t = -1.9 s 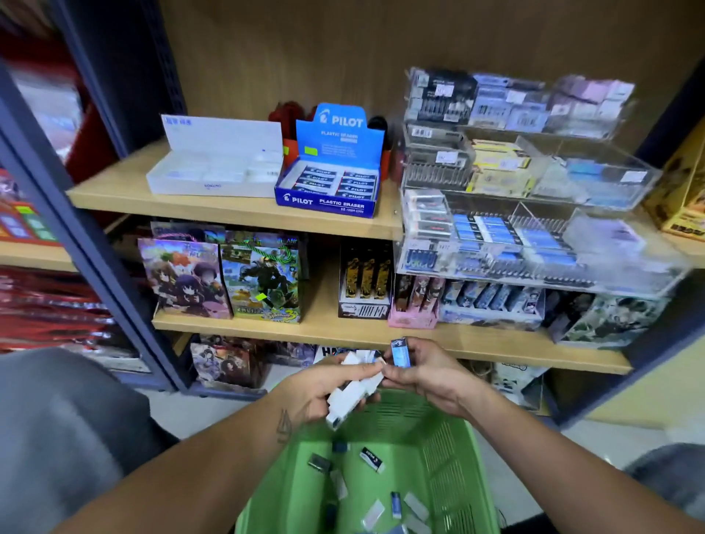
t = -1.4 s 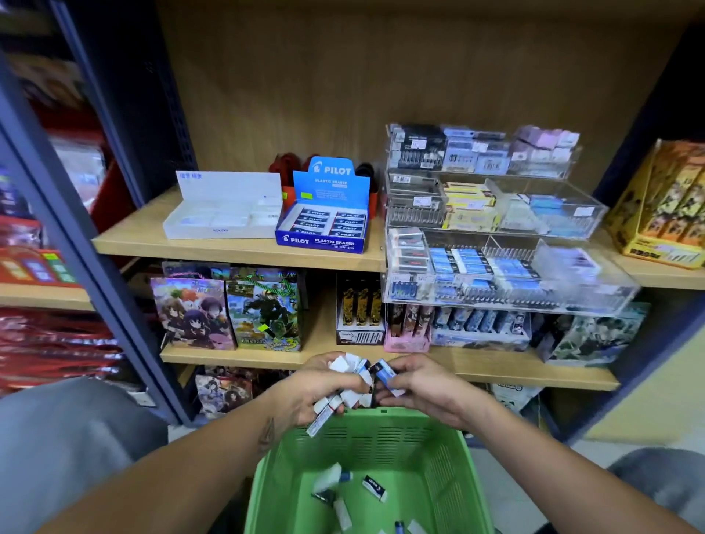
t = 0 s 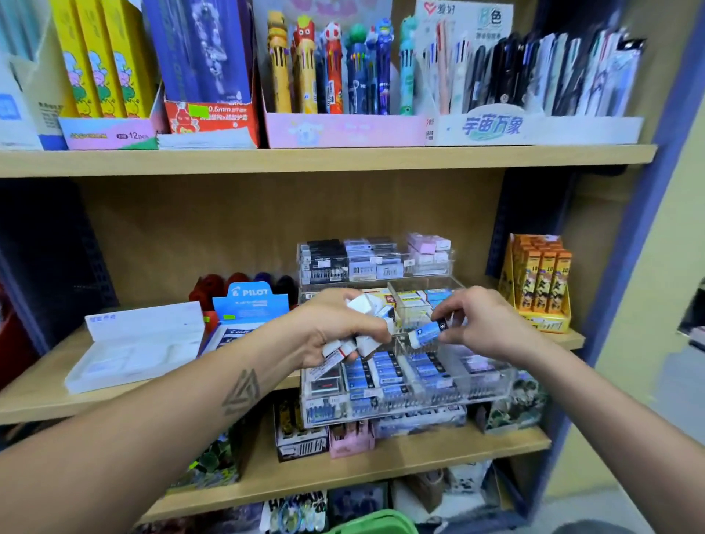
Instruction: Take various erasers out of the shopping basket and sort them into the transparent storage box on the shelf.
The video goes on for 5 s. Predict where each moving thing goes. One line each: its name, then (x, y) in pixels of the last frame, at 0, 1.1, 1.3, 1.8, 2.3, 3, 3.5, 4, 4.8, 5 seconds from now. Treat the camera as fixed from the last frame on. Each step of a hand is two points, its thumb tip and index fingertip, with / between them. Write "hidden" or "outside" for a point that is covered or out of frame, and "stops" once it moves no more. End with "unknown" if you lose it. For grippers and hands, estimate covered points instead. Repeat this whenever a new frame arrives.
handful of assorted erasers: (358, 327) (364, 340) (361, 341) (366, 343) (362, 339) (230, 314) (116, 336) (109, 365) (129, 358) (133, 339)
blue eraser with black band: hidden (412, 324) (417, 331) (427, 354) (424, 357) hidden hidden hidden hidden hidden
white eraser: hidden hidden hidden hidden (387, 340) (288, 313) (207, 325) (180, 349) hidden hidden
Pilot eraser in navy sleeve: (328, 362) (348, 373) (344, 370) (346, 373) (343, 370) hidden hidden hidden (114, 388) (141, 367)
left hand: (388, 342)/(382, 319) (403, 342)/(399, 332) (397, 339)/(390, 328) (397, 344)/(389, 330) (399, 336)/(396, 332) (268, 305)/(263, 310) (144, 327)/(137, 324) (134, 361)/(128, 357) (154, 335)/(154, 338) (154, 317)/(150, 322)
right hand: (436, 341)/(431, 322) (420, 323)/(421, 317) (430, 329)/(423, 314) (437, 356)/(434, 342) (419, 349)/(410, 338) (291, 326)/(296, 307) (215, 331)/(216, 321) (194, 342)/(186, 338) (172, 338)/(159, 323) (147, 366)/(161, 333)

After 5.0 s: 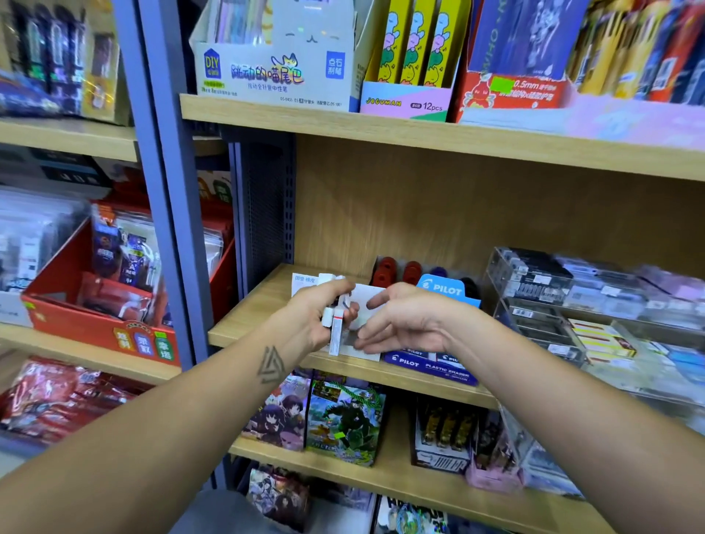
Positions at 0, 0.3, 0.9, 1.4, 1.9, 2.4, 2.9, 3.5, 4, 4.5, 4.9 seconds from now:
handful of assorted erasers: (333, 306) (335, 300) (382, 302) (394, 323) (385, 320) (385, 322) (382, 322) (365, 323) (303, 316) (302, 322) (321, 312)
Pilot eraser in navy sleeve: (336, 335) (351, 318) (448, 311) (432, 331) (423, 354) (414, 351) stops
white eraser: hidden hidden hidden hidden hidden hidden (390, 309) (384, 294) (369, 320) (361, 335) hidden
left hand: (354, 290)/(349, 294) (348, 284)/(342, 289) (405, 309)/(397, 303) (402, 339)/(402, 329) (387, 339)/(390, 317) (383, 342)/(381, 307) (381, 342)/(386, 327) (381, 336)/(383, 319) (327, 315)/(319, 304) (327, 322)/(323, 307) (335, 334)/(334, 315)
right hand: (360, 341)/(362, 309) (354, 340)/(364, 305) (450, 317)/(452, 303) (446, 338)/(442, 322) (440, 356)/(432, 345) (427, 358)/(419, 351) (432, 340)/(408, 335) (396, 301)/(392, 293) (379, 320)/(379, 314) (369, 341)/(367, 330) (346, 327)/(338, 300)

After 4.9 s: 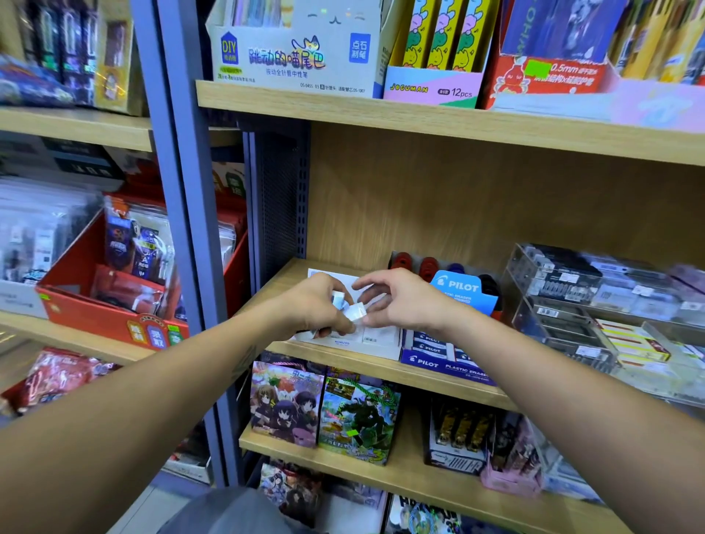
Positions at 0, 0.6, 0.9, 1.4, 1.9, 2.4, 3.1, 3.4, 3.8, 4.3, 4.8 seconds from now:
handful of assorted erasers: (336, 308) (333, 309) (335, 312) (354, 305) (355, 304) (466, 269) (599, 243) (589, 258) (599, 261) hidden hidden
white eraser: (355, 313) (386, 335) (380, 339) hidden hidden hidden hidden hidden hidden hidden hidden
pale blue eraser with black logo: hidden hidden hidden hidden (396, 311) (519, 287) (663, 267) (618, 266) (619, 268) hidden hidden
small blue and white eraser: hidden hidden hidden hidden (362, 294) (471, 261) (607, 237) (600, 252) (612, 255) (633, 276) (649, 359)
pale purple Mono eraser: hidden hidden hidden hidden hidden hidden hidden hidden (554, 287) (556, 302) (574, 340)
left hand: (350, 331)/(349, 312) (340, 326)/(344, 321) (336, 331)/(344, 325) (370, 338)/(381, 320) (392, 320)/(384, 320) (510, 279)/(500, 290) (606, 241)/(607, 248) (599, 247)/(587, 249) (609, 255)/(607, 258) (626, 282)/(613, 276) (699, 362)/(670, 340)
right hand: (362, 324)/(353, 297) (388, 342)/(389, 333) (391, 339)/(382, 343) (371, 323)/(362, 298) (413, 324)/(403, 299) (525, 303)/(524, 283) (671, 275)/(678, 264) (627, 274)/(624, 268) (635, 274)/(622, 263) (664, 287)/(639, 259) (681, 339)/(686, 325)

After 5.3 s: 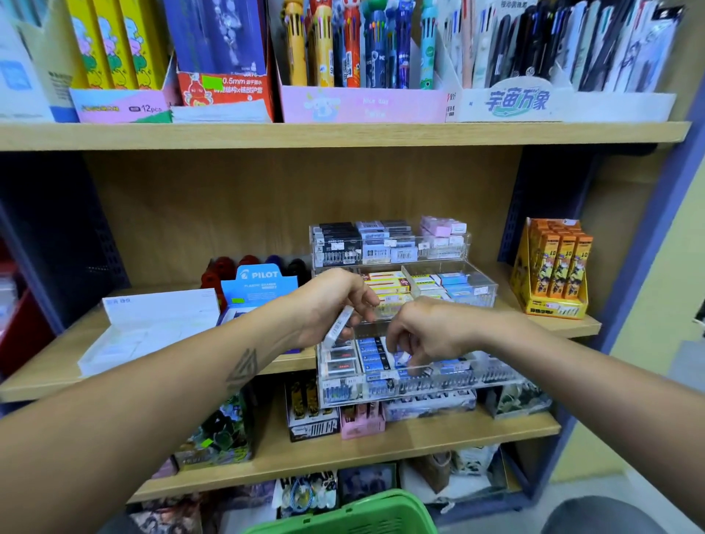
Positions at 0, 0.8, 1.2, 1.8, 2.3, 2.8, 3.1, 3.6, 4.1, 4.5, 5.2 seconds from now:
pale purple Mono eraser: (338, 325) (361, 333) (375, 309) (453, 304) (487, 330) (487, 331) hidden hidden hidden hidden hidden
left hand: (358, 304)/(374, 304) (356, 324)/(367, 299) (371, 304)/(362, 281) (411, 331)/(413, 325) (408, 342)/(418, 344) (444, 342)/(471, 334) (435, 338)/(456, 340) (305, 524)/(313, 528) outside outside outside
right hand: (405, 372)/(393, 354) (405, 370)/(399, 361) (387, 332)/(383, 308) (458, 319)/(453, 302) (500, 341)/(494, 324) (501, 352)/(499, 346) (476, 329)/(457, 336) (346, 529)/(350, 530) outside outside outside

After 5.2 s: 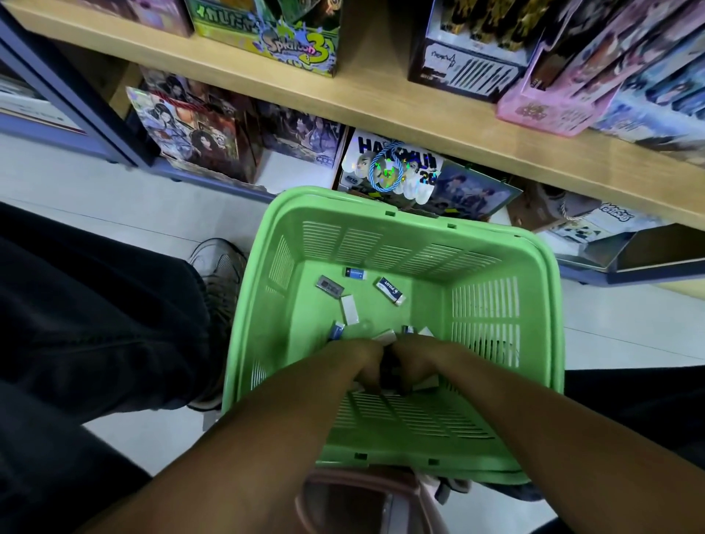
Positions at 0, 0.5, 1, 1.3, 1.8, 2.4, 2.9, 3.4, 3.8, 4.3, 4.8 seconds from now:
handful of mostly white erasers: hidden hidden (382, 325) (385, 308) (389, 285) (430, 223) hidden hidden hidden hidden hidden
left hand: (370, 392)/(378, 369) (376, 392)/(376, 373) (376, 337)/(371, 320) (388, 322)/(393, 313) (413, 294)/(401, 274) (436, 251)/(455, 217) unknown
right hand: (404, 395)/(387, 369) (395, 399)/(377, 371) (399, 339)/(402, 326) (394, 317)/(392, 297) (414, 307)/(407, 275) (490, 242)/(484, 202) unknown

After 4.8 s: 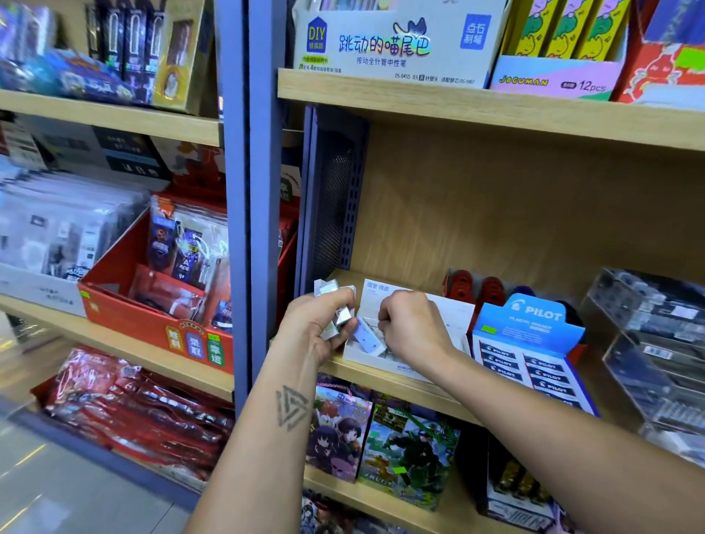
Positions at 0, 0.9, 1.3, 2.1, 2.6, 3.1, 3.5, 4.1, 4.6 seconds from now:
handful of mostly white erasers: (335, 307) (331, 308) (332, 309) (338, 299) (399, 311) (399, 317) (376, 315) (330, 304) (334, 306)
light blue sleeved eraser: (367, 337) (365, 337) (368, 337) (380, 326) (453, 313) (445, 341) (421, 348) (410, 346) (412, 342)
white eraser: hidden hidden hidden hidden hidden (427, 315) (401, 316) (385, 324) (379, 335)
left hand: (357, 306)/(349, 301) (353, 307)/(346, 302) (354, 308)/(346, 303) (363, 298)/(355, 290) (428, 318)/(421, 305) (432, 331)/(417, 310) (400, 320)/(401, 309) (356, 310)/(352, 301) (360, 309)/(358, 303)
right hand: (392, 319)/(382, 322) (393, 320)/(386, 309) (390, 325)/(382, 323) (387, 331)/(380, 318) (465, 315)/(452, 306) (432, 321)/(421, 303) (408, 326)/(393, 297) (395, 325)/(389, 312) (405, 322)/(402, 313)

